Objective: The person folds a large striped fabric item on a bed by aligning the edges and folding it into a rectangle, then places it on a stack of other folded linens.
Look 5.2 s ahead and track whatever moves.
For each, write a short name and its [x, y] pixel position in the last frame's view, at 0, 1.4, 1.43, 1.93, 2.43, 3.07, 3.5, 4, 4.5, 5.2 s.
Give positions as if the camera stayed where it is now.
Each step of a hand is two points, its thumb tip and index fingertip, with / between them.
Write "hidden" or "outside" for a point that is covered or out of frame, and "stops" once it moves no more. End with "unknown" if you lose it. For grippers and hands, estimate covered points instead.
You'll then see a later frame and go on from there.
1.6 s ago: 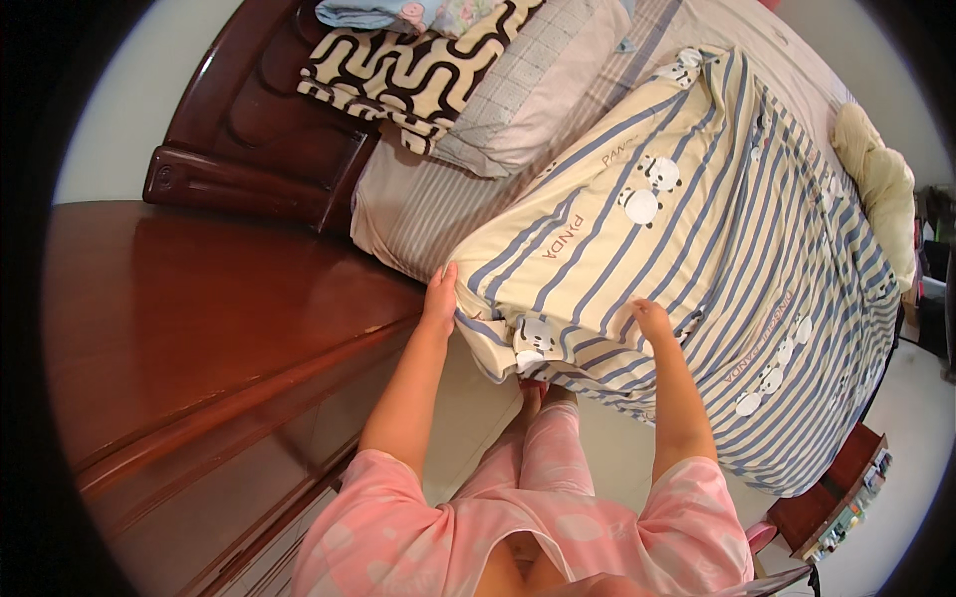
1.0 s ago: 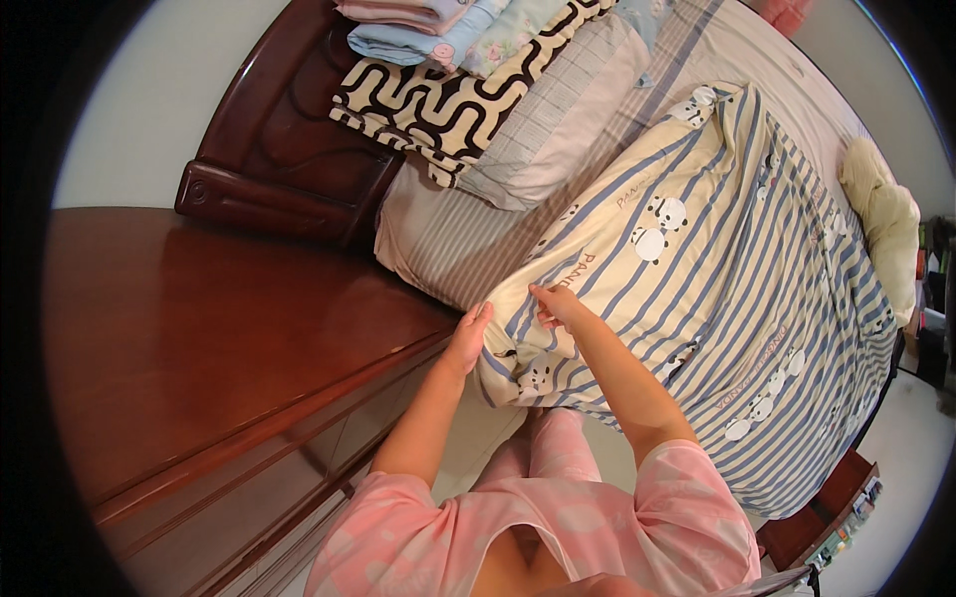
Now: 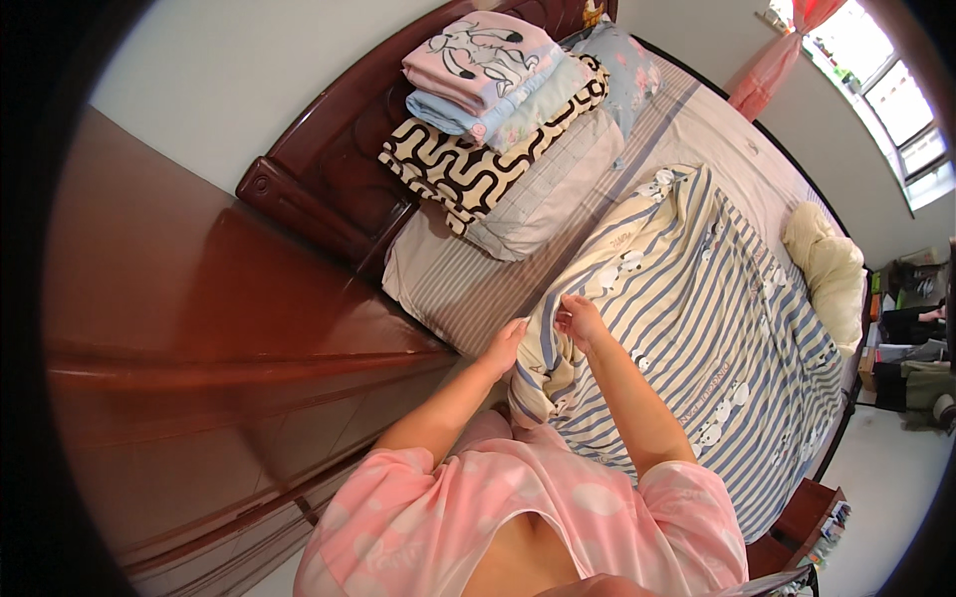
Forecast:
blue and cream striped panda duvet: [695, 336] [704, 387] [703, 386] [724, 398] [718, 413] [701, 445] [701, 442] [696, 437] [696, 437] [696, 415]
left hand: [526, 326]/[535, 325] [496, 376]/[500, 362] [488, 374]/[492, 362] [563, 374]/[562, 359] [564, 370]/[571, 360] [566, 386]/[571, 381] [581, 390]/[593, 393] [555, 374]/[557, 378] [540, 387]/[538, 380] [507, 388]/[503, 377]
right hand: [561, 296]/[560, 302] [602, 320]/[602, 322] [608, 319]/[606, 320] [626, 328]/[617, 324] [592, 394]/[591, 386] [588, 411]/[583, 412] [587, 418]/[599, 413] [598, 409]/[598, 404] [584, 420]/[592, 423] [587, 349]/[581, 349]

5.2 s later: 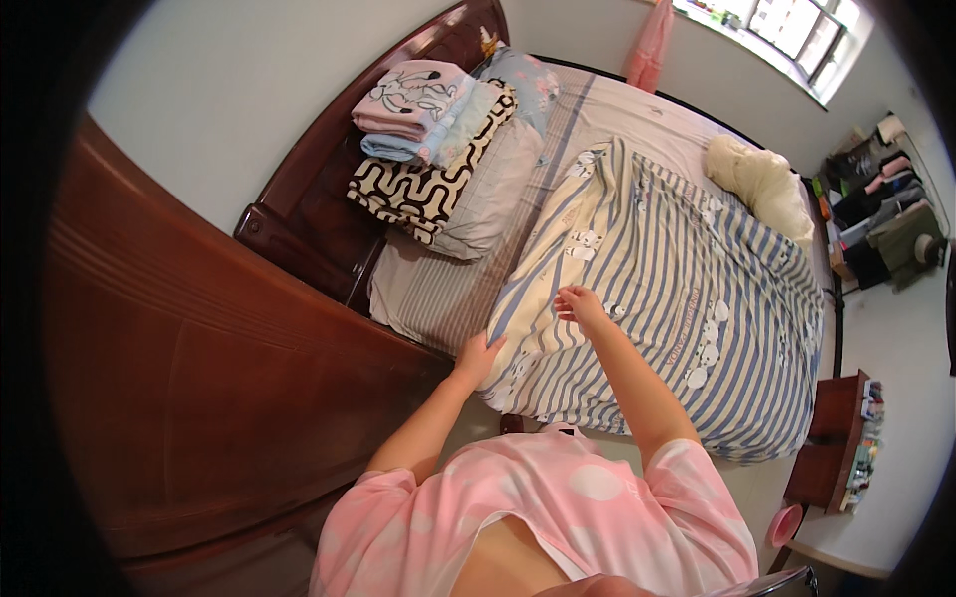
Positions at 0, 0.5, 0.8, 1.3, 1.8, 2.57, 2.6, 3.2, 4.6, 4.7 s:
blue and cream striped panda duvet: [672, 306] [661, 268] [661, 261] [655, 254] [654, 254] [651, 250] [647, 250] [641, 252] [623, 283] [629, 287]
left hand: [502, 339]/[497, 335] [504, 360]/[496, 360] [500, 362]/[491, 363] [498, 372]/[486, 375] [505, 379]/[494, 375] [523, 377]/[513, 377] [520, 378]/[510, 378] [498, 363]/[484, 366] [468, 383]/[442, 372] [477, 377]/[453, 364]
right hand: [560, 290]/[556, 294] [529, 269]/[532, 280] [547, 239]/[543, 248] [533, 264]/[527, 257] [534, 288]/[523, 283] [503, 247]/[504, 245] [502, 254]/[502, 252] [522, 297]/[508, 295] [485, 328]/[463, 311] [505, 332]/[485, 313]

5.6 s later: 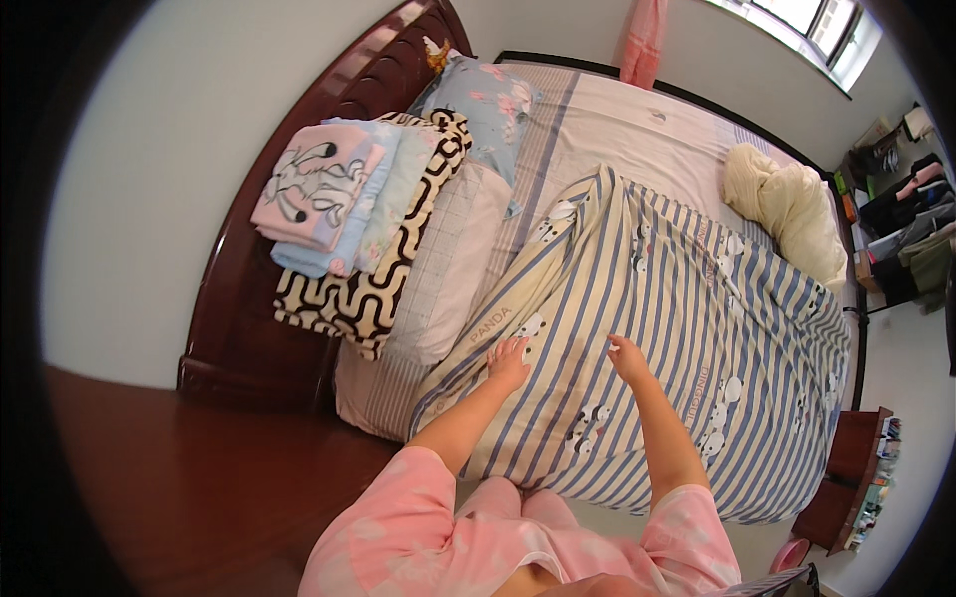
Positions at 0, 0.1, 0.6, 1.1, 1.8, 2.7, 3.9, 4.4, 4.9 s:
blue and cream striped panda duvet: [650, 340] [651, 328] [643, 299] [626, 294] [630, 288] [718, 404] [730, 450] [708, 463] [691, 458]
left hand: [527, 368]/[525, 338] [528, 353]/[529, 324] [514, 313]/[524, 294] [513, 318]/[524, 299] [518, 323]/[525, 298] [629, 341]/[630, 337] [622, 319]/[632, 321] [636, 324]/[633, 300] [629, 351]/[636, 337]
right hand: [609, 353]/[610, 335] [608, 348]/[609, 332] [573, 252]/[569, 242] [628, 218]/[628, 219] [581, 204]/[598, 200] [626, 379]/[646, 355] [676, 392]/[686, 357] [695, 361]/[696, 345] [687, 361]/[692, 337]

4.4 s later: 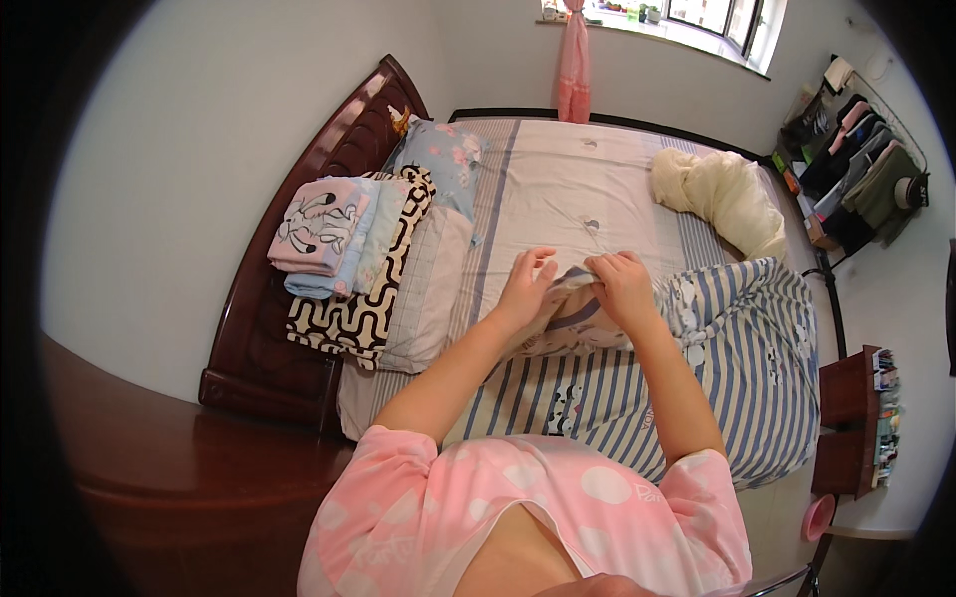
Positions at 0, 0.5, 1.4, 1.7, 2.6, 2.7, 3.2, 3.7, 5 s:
blue and cream striped panda duvet: [642, 366] [637, 379] [610, 367] [607, 373] [601, 378] [600, 376] [612, 383] [610, 380] [606, 374]
left hand: [554, 271]/[552, 259] [567, 308]/[572, 299] [500, 269]/[503, 261] [549, 289]/[544, 277] [530, 291]/[516, 272] [532, 290]/[515, 264] [560, 296]/[560, 290] [541, 269]/[544, 257] [569, 319]/[569, 300]
right hand: [599, 282]/[591, 267] [599, 290]/[598, 273] [613, 288]/[608, 280] [605, 291]/[601, 286] [593, 294]/[584, 285] [595, 298]/[586, 288] [584, 314]/[576, 307] [605, 304]/[599, 283] [615, 296]/[609, 280]

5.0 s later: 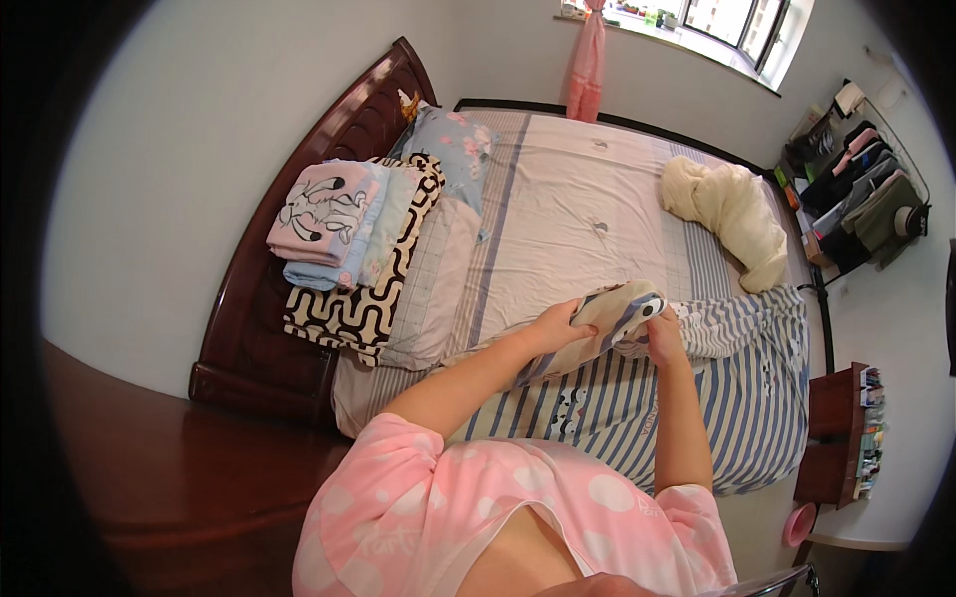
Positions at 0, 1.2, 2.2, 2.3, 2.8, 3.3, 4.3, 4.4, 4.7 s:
blue and cream striped panda duvet: [627, 385] [624, 391] [616, 368] [624, 355] [579, 322] [585, 326] [598, 345] stops
left hand: [594, 328]/[593, 309] [584, 293]/[582, 270] [480, 317]/[478, 307] [477, 306]/[475, 300] [462, 288]/[457, 282] [500, 337]/[492, 306] [493, 335]/[485, 308] [490, 337]/[483, 311] [461, 438]/[443, 428]
right hand: [641, 309]/[635, 292] [599, 265]/[595, 280] [622, 203]/[616, 211] [601, 189]/[601, 201] [503, 170]/[506, 170] [491, 216]/[505, 201] [536, 361]/[538, 340] [537, 366]/[539, 345] [583, 413]/[591, 390]

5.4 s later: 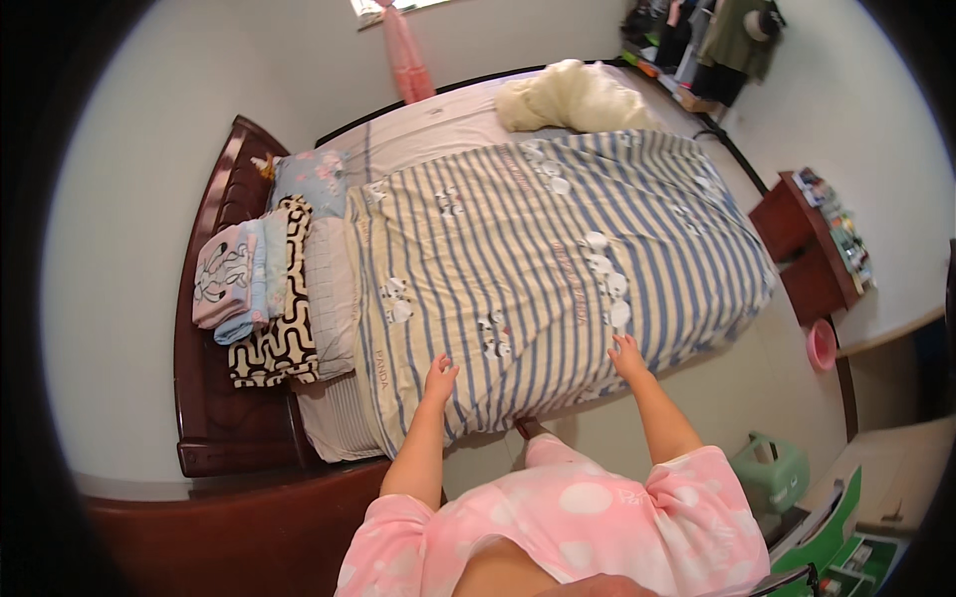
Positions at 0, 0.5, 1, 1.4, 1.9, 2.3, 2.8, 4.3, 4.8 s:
blue and cream striped panda duvet: [530, 276] [530, 276] [530, 276] [530, 276] [530, 276] [530, 276] [659, 233] [672, 227] [674, 222]
left hand: [458, 367]/[444, 353] [564, 340]/[552, 323] [714, 315]/[706, 302] [719, 285]/[711, 278] [720, 250]/[713, 246] [749, 299]/[740, 299] [766, 299]/[758, 300] [745, 265]/[740, 267] [753, 266]/[744, 264]
right hand: [608, 353]/[614, 337] [704, 381]/[706, 374] [789, 366]/[786, 364] [794, 309]/[790, 307] [785, 270]/[782, 270] [765, 274]/[762, 273] [752, 274]/[753, 272] [735, 257]/[736, 255] [751, 249]/[753, 256]

